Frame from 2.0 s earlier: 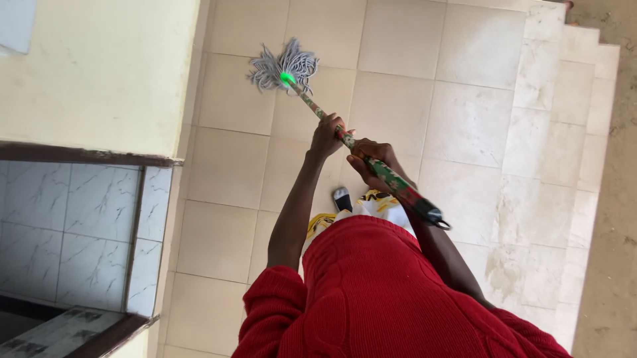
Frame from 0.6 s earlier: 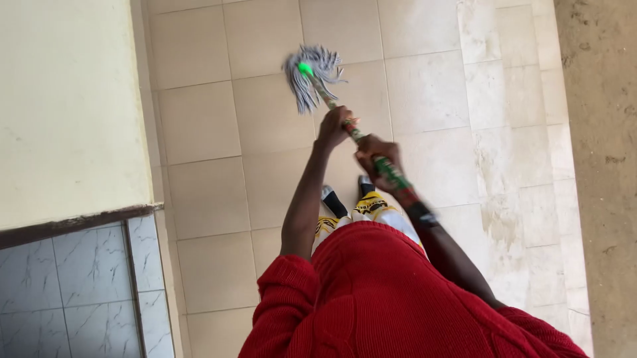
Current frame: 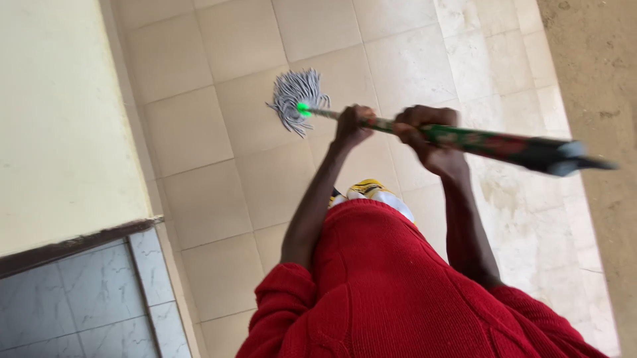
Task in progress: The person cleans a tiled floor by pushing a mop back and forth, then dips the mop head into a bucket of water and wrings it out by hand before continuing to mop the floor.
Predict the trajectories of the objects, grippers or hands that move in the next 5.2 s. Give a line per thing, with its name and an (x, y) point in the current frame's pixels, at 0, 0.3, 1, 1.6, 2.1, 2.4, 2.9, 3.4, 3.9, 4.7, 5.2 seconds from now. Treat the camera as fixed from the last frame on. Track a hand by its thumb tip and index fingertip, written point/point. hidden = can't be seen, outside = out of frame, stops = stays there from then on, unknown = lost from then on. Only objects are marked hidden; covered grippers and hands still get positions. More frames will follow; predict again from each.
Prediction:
grey string mop with green floral handle: (332, 115) (328, 107) (357, 151) (362, 128) (385, 131) (379, 123) (419, 129) (410, 113) (417, 151) (408, 172) (446, 160)
left hand: (375, 124)/(371, 123) (350, 128)/(342, 125) (379, 166)/(370, 162) (379, 142)/(371, 138) (409, 138)/(397, 142) (388, 146)/(383, 136) (436, 145)/(423, 144) (424, 140)/(413, 133) (433, 170)/(422, 168) (430, 182)/(420, 184) (459, 180)/(447, 179)
right hand: (397, 127)/(412, 141) (341, 178)/(358, 177) (387, 218)/(397, 221) (383, 187)/(393, 191) (427, 175)/(434, 185) (389, 194)/(400, 201) (476, 168)/(478, 184) (443, 163)/(448, 170) (500, 206)/(503, 224) (498, 227)/(507, 249) (524, 220)/(524, 243)

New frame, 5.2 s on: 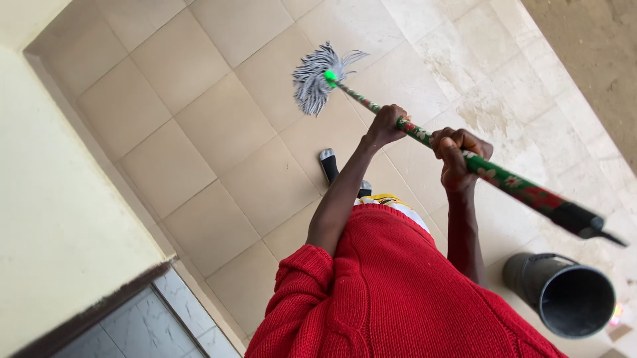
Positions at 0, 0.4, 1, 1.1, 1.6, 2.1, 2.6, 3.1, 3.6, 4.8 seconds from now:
grey string mop with green floral handle: (375, 108) (317, 103) (307, 67) (312, 56) (318, 11) (305, 47) (310, 47) (301, 46) (311, 48) (319, 66)
left hand: (408, 121)/(396, 126) (350, 112)/(340, 119) (347, 73)/(338, 77) (351, 66)/(343, 69) (348, 35)/(339, 35) (332, 75)/(323, 70) (335, 65)/(335, 69) (319, 66)/(315, 67) (337, 73)/(330, 72) (343, 86)/(335, 87)
right hand: (444, 139)/(454, 160) (373, 127)/(382, 140) (337, 62)/(342, 75) (340, 54)/(345, 66) (328, 28)/(334, 36) (308, 79)/(315, 81) (311, 61)/(321, 68) (295, 76)/(308, 78) (314, 71)/(325, 77) (320, 91)/(332, 96)

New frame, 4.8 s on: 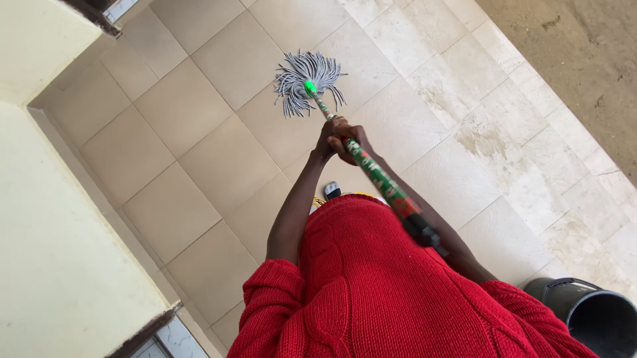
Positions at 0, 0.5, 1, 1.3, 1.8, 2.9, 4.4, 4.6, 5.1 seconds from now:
grey string mop with green floral handle: (327, 115) (347, 150) (368, 139) (354, 133) (349, 91) (332, 78) (352, 75) (358, 61) (377, 64)
left hand: (351, 131)/(343, 133) (372, 164)/(360, 163) (359, 128)/(363, 133) (347, 122)/(358, 124) (352, 94)/(352, 89) (349, 93)/(349, 94) (374, 92)/(369, 93) (379, 77)/(373, 78) (397, 82)/(393, 80)
right hand: (332, 141)/(343, 145) (350, 177)/(362, 179) (346, 137)/(351, 139) (334, 128)/(339, 132) (327, 90)/(330, 95) (336, 122)/(342, 124) (364, 91)/(370, 94) (370, 74)/(378, 77) (398, 76)/(401, 78)

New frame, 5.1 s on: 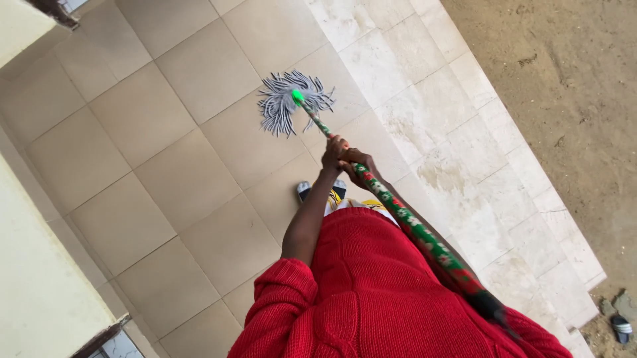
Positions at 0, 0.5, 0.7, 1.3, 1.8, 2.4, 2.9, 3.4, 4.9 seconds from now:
grey string mop with green floral handle: (327, 133) (320, 109) (321, 104) (314, 93) (336, 104) (329, 87) (307, 83) (301, 102) (313, 14)
left hand: (350, 145)/(346, 142) (346, 123)/(342, 121) (344, 118)/(341, 118) (341, 108)/(334, 107) (335, 100)/(331, 100) (327, 90)/(325, 87) (323, 87)/(322, 90) (297, 88)/(306, 77) (326, 39)/(319, 35)
right hand: (339, 161)/(344, 161) (331, 131)/(335, 130) (332, 127)/(336, 127) (324, 111)/(330, 112) (317, 102)/(328, 106) (306, 87)/(312, 91) (304, 95)/(310, 97) (283, 99)/(292, 97) (294, 15)/(310, 22)

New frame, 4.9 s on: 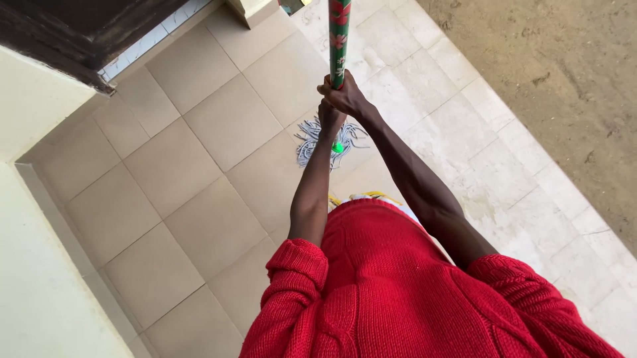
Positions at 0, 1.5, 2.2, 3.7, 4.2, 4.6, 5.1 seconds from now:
grey string mop with green floral handle: (336, 84) (396, 111) (397, 135) (422, 69) (418, 73) (419, 71) (437, 79)
left hand: (348, 101)/(340, 98) (387, 109)/(388, 110) (389, 132)/(387, 131) (412, 79)/(404, 85) (404, 78)/(398, 84) (404, 70)/(408, 73) (423, 90)/(415, 98)
right hand: (321, 90)/(336, 95) (383, 112)/(393, 115) (391, 141)/(386, 140) (406, 63)/(424, 71) (409, 64)/(421, 74) (409, 65)/(419, 72) (427, 75)/(441, 86)

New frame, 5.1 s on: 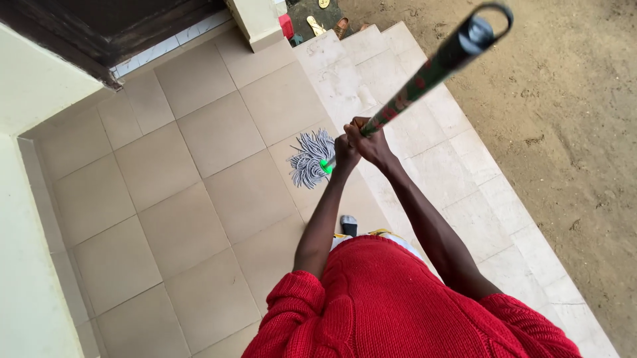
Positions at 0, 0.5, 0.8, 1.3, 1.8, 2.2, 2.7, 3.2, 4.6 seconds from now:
grey string mop with green floral handle: (367, 128) (359, 143) (351, 149) (368, 131) (366, 106) (381, 106) (396, 151) (394, 156) (333, 220)
left hand: (363, 135)/(357, 141) (353, 134)/(347, 136) (351, 142)/(349, 144) (361, 138)/(355, 141) (377, 99)/(370, 103) (395, 106)/(384, 107) (396, 152)/(391, 154) (410, 154)/(399, 152) (343, 216)/(337, 220)
right hand: (346, 126)/(358, 138) (338, 137)/(348, 147) (330, 145)/(342, 153) (345, 131)/(357, 142) (368, 81)/(375, 93) (383, 89)/(387, 101) (404, 125)/(411, 136) (400, 143)/(407, 160) (339, 210)/(346, 224)

